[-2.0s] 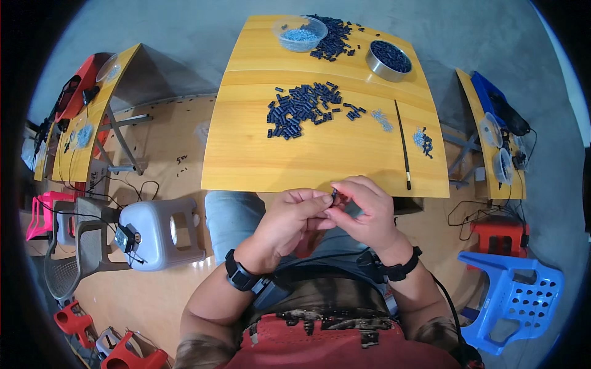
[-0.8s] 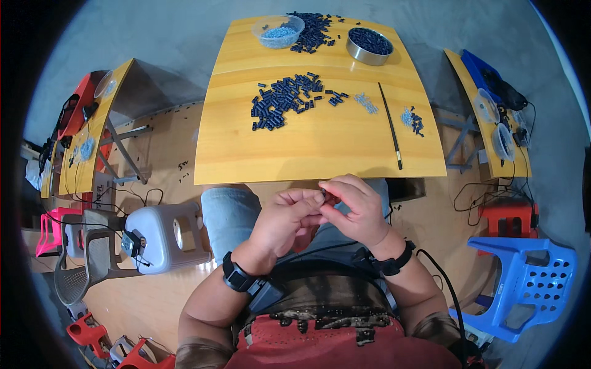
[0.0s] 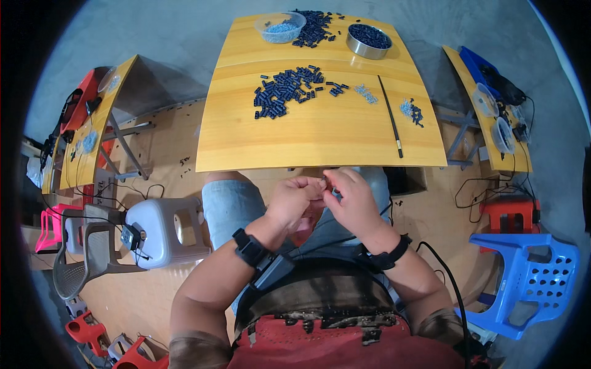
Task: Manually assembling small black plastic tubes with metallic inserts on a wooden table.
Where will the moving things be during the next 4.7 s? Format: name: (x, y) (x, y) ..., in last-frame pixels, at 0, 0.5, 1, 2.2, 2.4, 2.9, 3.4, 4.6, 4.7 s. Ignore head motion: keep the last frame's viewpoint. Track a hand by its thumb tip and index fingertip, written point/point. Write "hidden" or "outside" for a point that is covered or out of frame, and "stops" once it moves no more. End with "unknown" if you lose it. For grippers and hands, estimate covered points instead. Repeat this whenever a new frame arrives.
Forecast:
small black plastic tube: (326, 180) (328, 173) (329, 172) (333, 175) (334, 174) (333, 174) (335, 174) (424, 191) (420, 194)
left hand: (319, 182)/(325, 189) (321, 175)/(328, 179) (323, 176)/(331, 178) (332, 180)/(340, 185) (332, 178)/(339, 181) (331, 180)/(338, 181) (333, 177)/(341, 180) (344, 192)/(347, 197) (349, 193)/(350, 198)
right hand: (326, 194)/(328, 179) (330, 184)/(337, 181) (332, 183)/(339, 177) (338, 189)/(336, 174) (338, 187)/(341, 176) (338, 185)/(342, 179) (341, 184)/(345, 180) (413, 197)/(419, 191) (414, 199)/(421, 192)

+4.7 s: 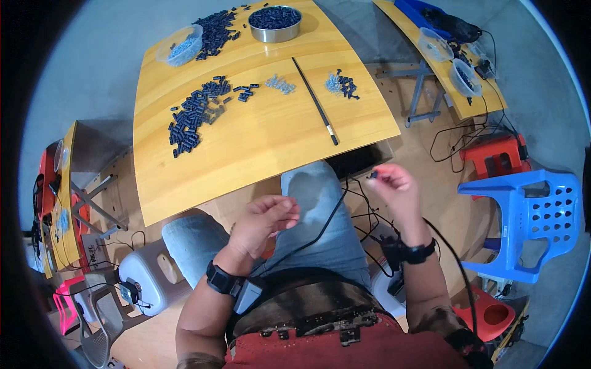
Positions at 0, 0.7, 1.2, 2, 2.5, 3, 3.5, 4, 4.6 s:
small black plastic tube: (373, 175) (309, 224) (309, 230) (312, 226) (304, 216) (299, 215) (295, 214) hidden hidden
left hand: (286, 202)/(293, 204) (300, 226)/(306, 229) (301, 236)/(309, 237) (306, 237)/(313, 235) (295, 217)/(307, 217) (277, 212)/(292, 213) (290, 218)/(298, 215) (289, 221)/(294, 220) (202, 244)/(202, 229)
right hand: (367, 184)/(373, 173) (313, 228)/(308, 223) (315, 232)/(312, 227) (316, 231)/(314, 225) (305, 231)/(299, 209) (303, 227)/(298, 209) (297, 227)/(288, 207) (293, 229)/(290, 208) (348, 197)/(352, 191)

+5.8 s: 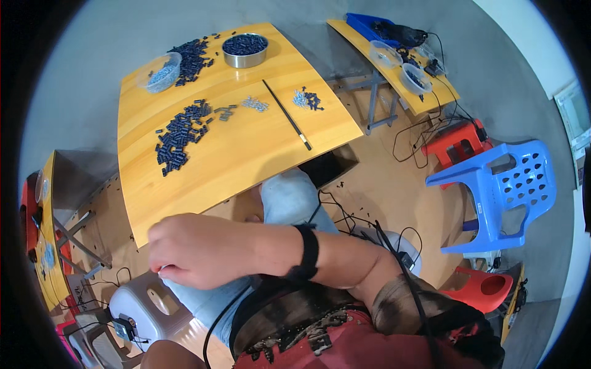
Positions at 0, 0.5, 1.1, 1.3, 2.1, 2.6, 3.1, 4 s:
small black plastic tube: hidden hidden hidden hidden (224, 119) (214, 145) (209, 151) (219, 184)
left hand: (148, 280)/(138, 260) (99, 273)/(91, 254) (196, 202)/(191, 192) (197, 197)/(195, 190) (205, 189)/(206, 186) (204, 191)/(206, 190) (204, 192)/(204, 191) (206, 187)/(215, 184)
right hand: (168, 269)/(161, 268) (280, 97)/(277, 95) (226, 126)/(227, 126) (226, 126)/(226, 124) (227, 123)/(224, 119) (227, 131)/(223, 126) (209, 153)/(209, 147) (223, 189)/(214, 176)

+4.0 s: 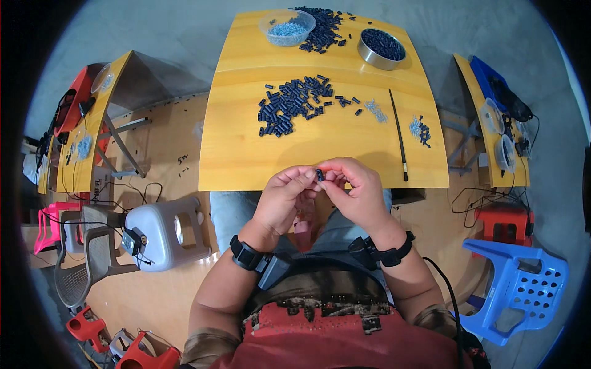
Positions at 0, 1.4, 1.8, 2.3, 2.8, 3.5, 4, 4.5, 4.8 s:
small black plastic tube: (319, 175) (304, 161) (304, 164) (305, 165) (305, 164) (322, 180) (336, 201) stops
tiny silver metal insert: hidden hidden hidden hidden hidden (352, 160) (339, 198) (337, 201) hidden
left hand: (308, 173)/(316, 174) (300, 164)/(302, 163) (299, 166)/(302, 165) (300, 167)/(302, 165) (300, 167)/(302, 164) (318, 186)/(320, 180) (333, 209)/(333, 205) (331, 212)/(330, 205) (329, 209)/(327, 203)
right hand: (325, 184)/(323, 169) (386, 131)/(388, 128) (372, 115)/(373, 113) (370, 123)/(371, 121) (368, 124)/(368, 123) (356, 164)/(352, 160) (344, 199)/(340, 193) (341, 204)/(339, 199) (337, 204)/(338, 198)

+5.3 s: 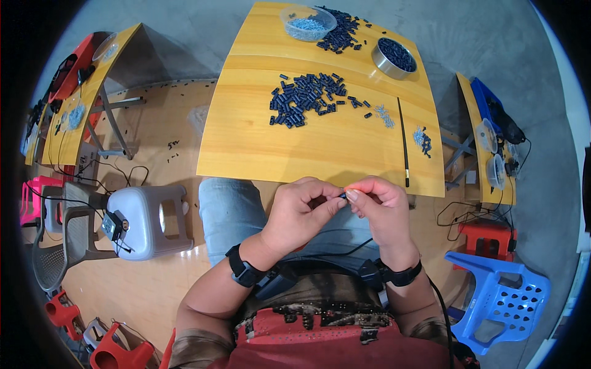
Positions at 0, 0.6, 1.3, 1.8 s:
small black plastic tube: (343, 196) (337, 191) (326, 174) (319, 163)
left hand: (340, 204)/(336, 198) (331, 192)/(332, 193) (325, 183)/(330, 186) (312, 164)/(315, 167)
right hand: (349, 197)/(348, 192) (337, 206)/(341, 185) (337, 194)/(338, 183) (348, 156)/(347, 143)

